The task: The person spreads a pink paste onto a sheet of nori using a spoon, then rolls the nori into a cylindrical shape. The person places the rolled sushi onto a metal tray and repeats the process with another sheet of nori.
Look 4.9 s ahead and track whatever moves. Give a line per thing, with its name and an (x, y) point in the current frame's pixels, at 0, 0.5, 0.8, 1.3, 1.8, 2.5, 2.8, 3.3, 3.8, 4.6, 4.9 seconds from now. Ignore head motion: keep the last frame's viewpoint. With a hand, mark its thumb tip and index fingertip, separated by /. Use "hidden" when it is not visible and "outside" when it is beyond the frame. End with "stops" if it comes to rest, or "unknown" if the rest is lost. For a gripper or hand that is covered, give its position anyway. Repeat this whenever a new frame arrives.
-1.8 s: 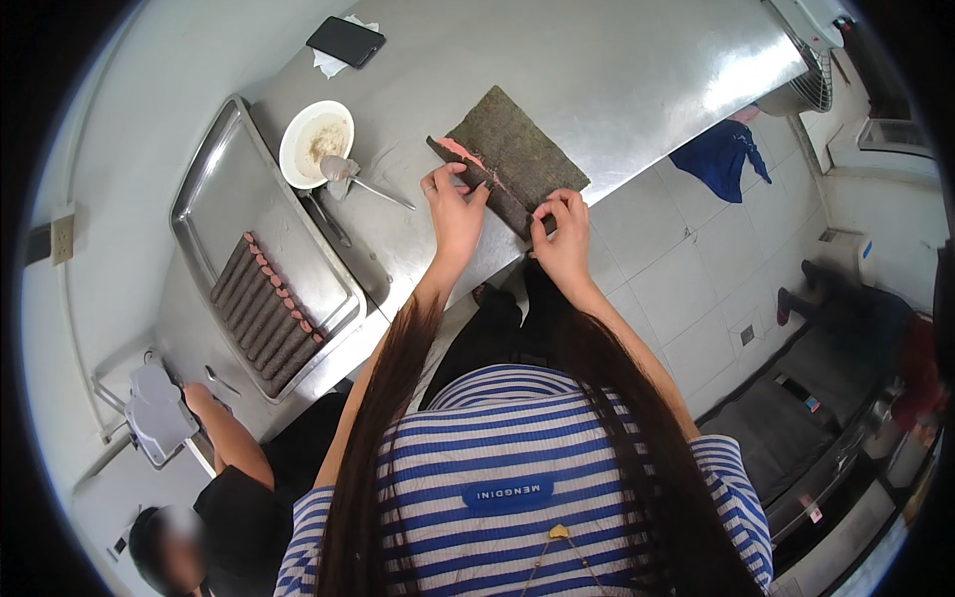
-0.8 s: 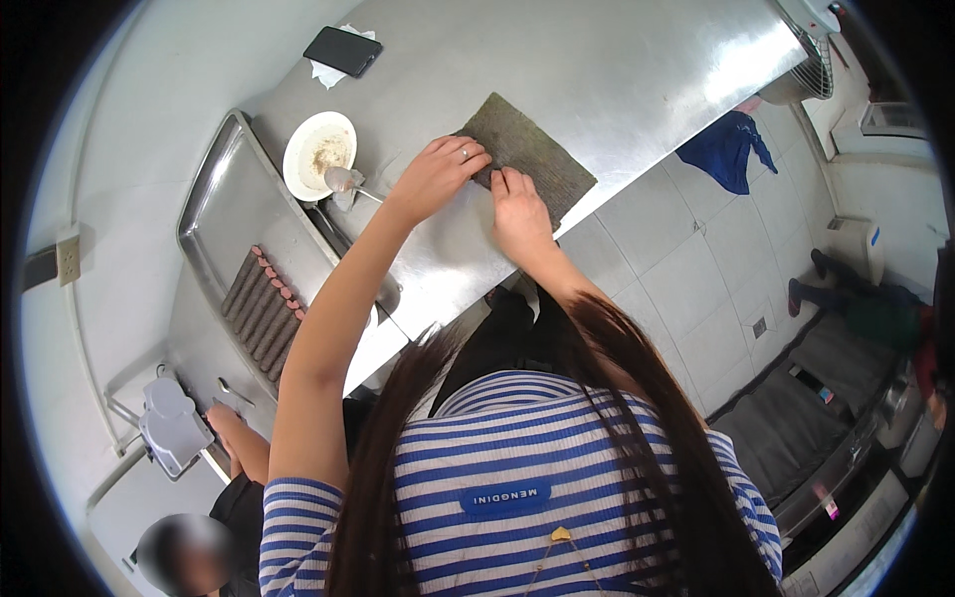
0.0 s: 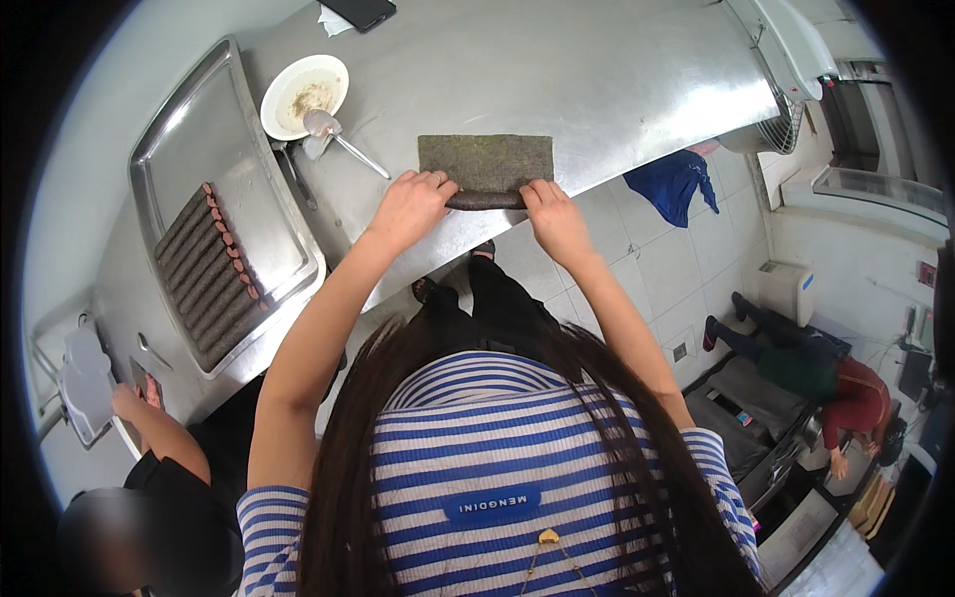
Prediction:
nori sheet wrapped around pink paste: (486, 182) (479, 183) (475, 178) (469, 200) (463, 198) (461, 198) (457, 192) (460, 199) (465, 194) stops
left hand: (441, 211)/(449, 193) (437, 220)/(442, 199) (446, 224)/(446, 201) (447, 248)/(443, 228) (442, 250)/(432, 228) (438, 257)/(426, 235) (446, 246)/(430, 222) (449, 246)/(438, 231) (455, 240)/(440, 225) (452, 237)/(440, 223) (450, 236)/(438, 216)
right hand: (533, 210)/(526, 193) (528, 204)/(518, 187) (480, 212)/(472, 202) (525, 204)/(508, 191) (504, 211)/(482, 204) (493, 229)/(463, 220) (481, 224)/(455, 215) (506, 190)/(491, 185) (528, 170)/(509, 160) (505, 185)/(492, 179) (519, 167)/(509, 160)

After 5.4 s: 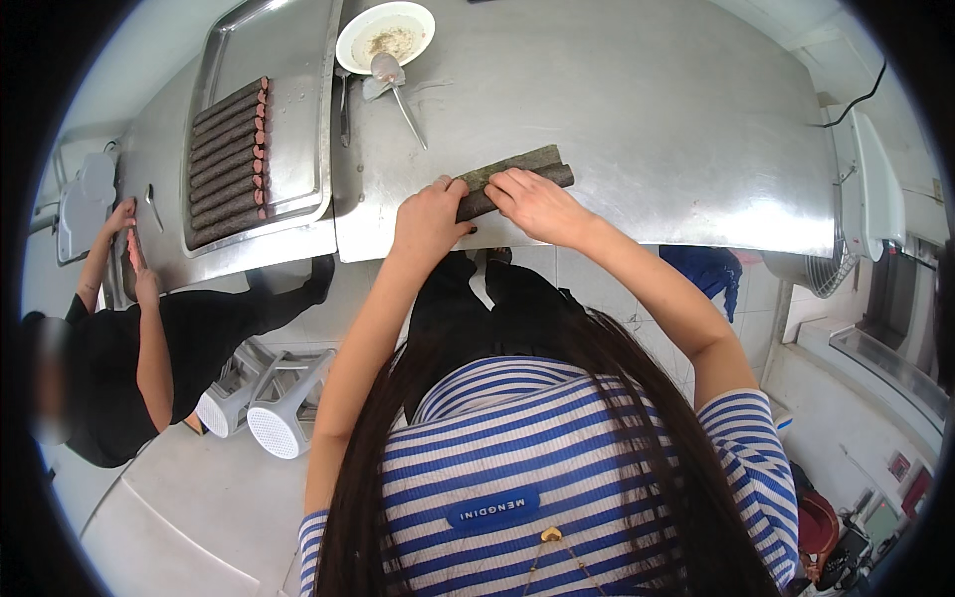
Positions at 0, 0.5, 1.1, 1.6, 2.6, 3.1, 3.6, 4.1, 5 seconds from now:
nori sheet wrapped around pink paste: (489, 193) (497, 188) (487, 188) (489, 190) (496, 134) (498, 143) stops
left hand: (467, 221)/(460, 194) (464, 219)/(459, 200) (460, 216)/(452, 188) (462, 218)/(457, 201) (490, 170)/(484, 128) stops
right hand: (510, 206)/(494, 189) (545, 189)/(535, 179) (503, 206)/(486, 188) (525, 193)/(516, 181) (493, 138)/(495, 114) (509, 69)/(483, 40) (451, 47)/(415, 35) (524, 129)/(486, 116) (561, 160)/(515, 143)

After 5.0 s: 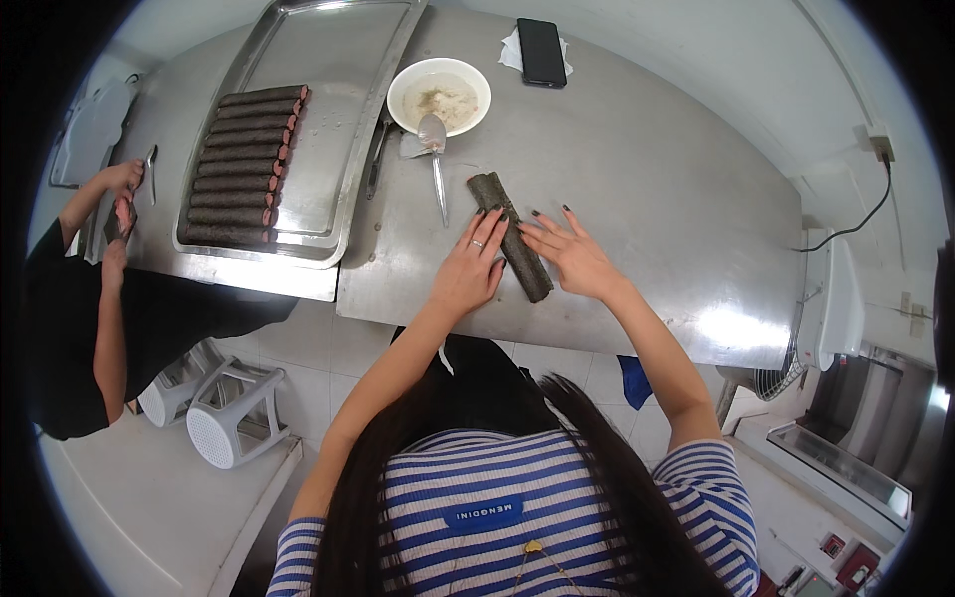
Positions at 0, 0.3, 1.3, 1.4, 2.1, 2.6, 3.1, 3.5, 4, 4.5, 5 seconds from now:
nori sheet wrapped around pink paste: (510, 237) (512, 238) (512, 239) (510, 238) (511, 238) (510, 238) (497, 234) (512, 271) stops
left hand: (499, 262)/(506, 219) (498, 263)/(504, 220) (498, 262)/(503, 221) (498, 262)/(503, 221) (509, 263)/(502, 219) (506, 263)/(501, 218) (488, 255)/(494, 219) (486, 288)/(498, 261) (486, 289)/(495, 272) (483, 282)/(499, 256) (476, 278)/(488, 263)
right hand: (560, 263)/(524, 238) (526, 186)/(505, 153) (525, 195)/(511, 161) (493, 151)/(485, 119) (561, 314)/(542, 285) (520, 217)/(500, 192) (501, 238)/(509, 211) (521, 291)/(512, 267) (544, 302)/(543, 280) (518, 293)/(514, 271) (537, 294)/(535, 272)

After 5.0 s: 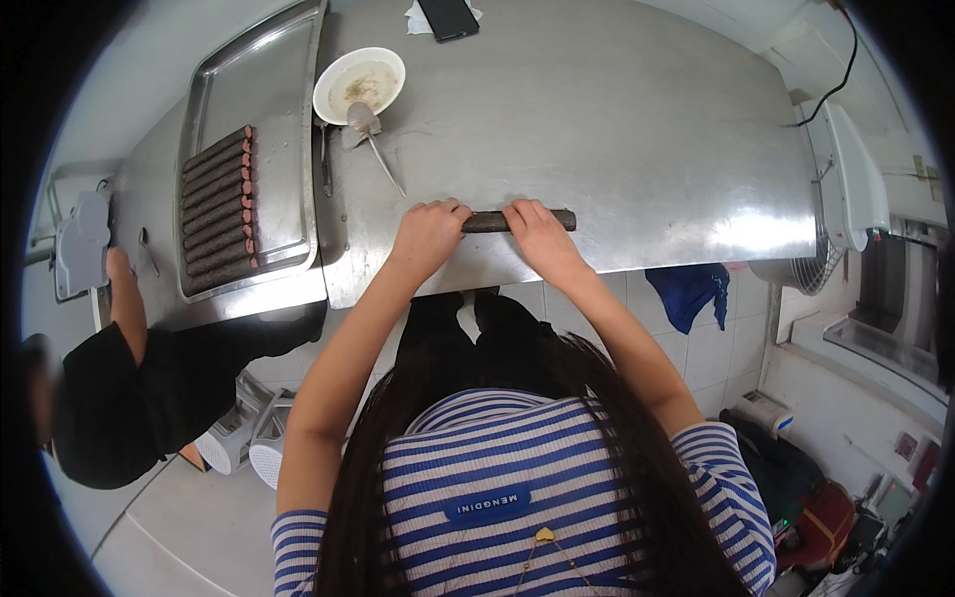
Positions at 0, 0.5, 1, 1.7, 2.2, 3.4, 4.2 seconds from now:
nori sheet wrapped around pink paste: (491, 221) (490, 221) (474, 231) (449, 246) (449, 246) (449, 247) (474, 241)
metal spoon: (375, 145) (375, 145) (375, 145) (375, 145) (375, 149) (542, 219) (368, 268)
left hand: (455, 235)/(461, 217) (454, 233)/(461, 211) (452, 246)/(451, 226) (435, 267)/(432, 241) (441, 262)/(442, 236) (505, 239)/(500, 218) (484, 249)/(472, 226)
right hand: (519, 232)/(510, 211) (508, 231)/(492, 209) (490, 238)/(475, 220) (482, 247)/(466, 233) (374, 162)/(384, 152) (557, 224)/(564, 219) (371, 227)/(374, 224)

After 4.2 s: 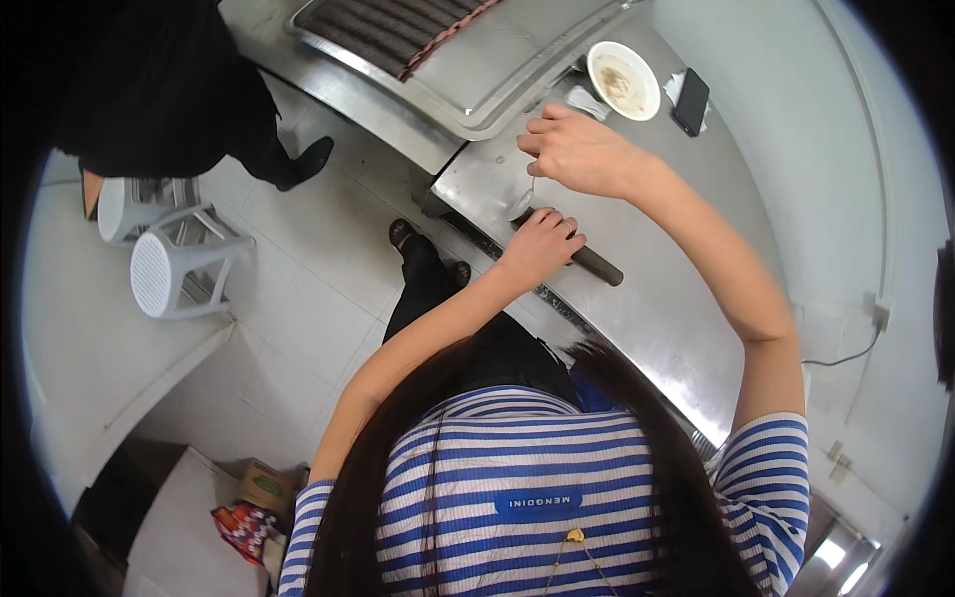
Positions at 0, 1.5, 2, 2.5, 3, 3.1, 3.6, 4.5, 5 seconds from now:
nori sheet wrapped around pink paste: (567, 246) (540, 226) (529, 227) (516, 230) (502, 249) (501, 251) (496, 231) outside outside
metal spoon: (530, 193) (626, 121) stops
left hand: (565, 258)/(579, 236) (501, 228)/(528, 194) (505, 222)/(521, 201) (488, 233)/(498, 209) (487, 259)/(468, 251) (487, 269)/(476, 249) (474, 236)/(477, 216) outside outside
right hand: (553, 167)/(553, 168) (630, 140)/(625, 127) (548, 253)/(554, 228) (543, 252)/(542, 235) (534, 262)/(526, 245) (533, 264)/(525, 247) (538, 256)/(539, 233) outside outside

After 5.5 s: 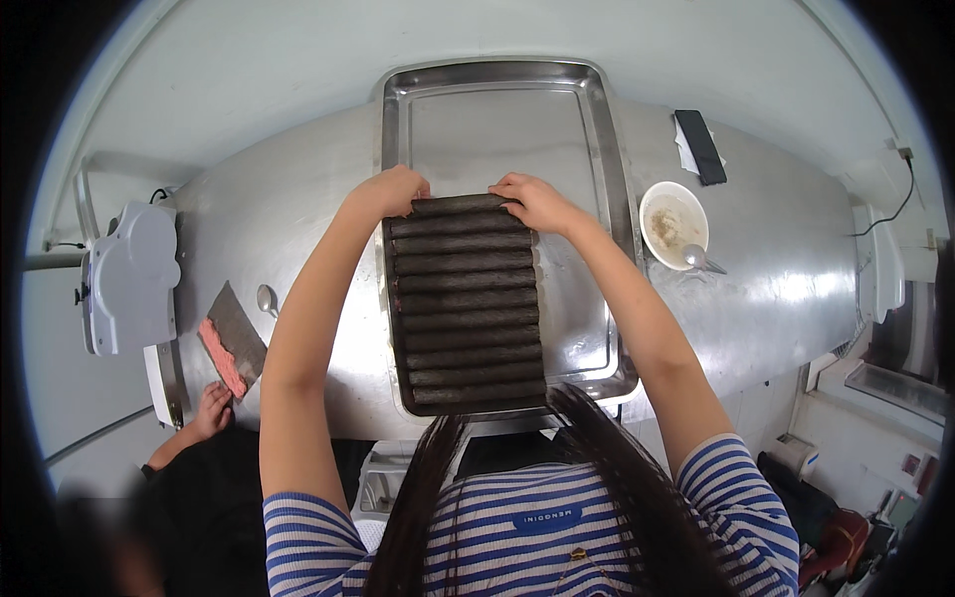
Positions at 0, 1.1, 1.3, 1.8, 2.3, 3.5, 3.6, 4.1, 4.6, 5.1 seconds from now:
left hand: (400, 210)/(419, 198) (384, 208)/(399, 195) (385, 206)/(399, 194) (394, 155)/(386, 156) (696, 373)/(716, 358) outside outside outside (696, 583)/(683, 591) (686, 511)/(698, 494)
right hand: (502, 205)/(490, 190) (515, 197)/(508, 187) (504, 192)/(496, 180) (612, 240)/(605, 225) (678, 466)/(679, 456) outside outside outside outside (701, 553)/(705, 550)

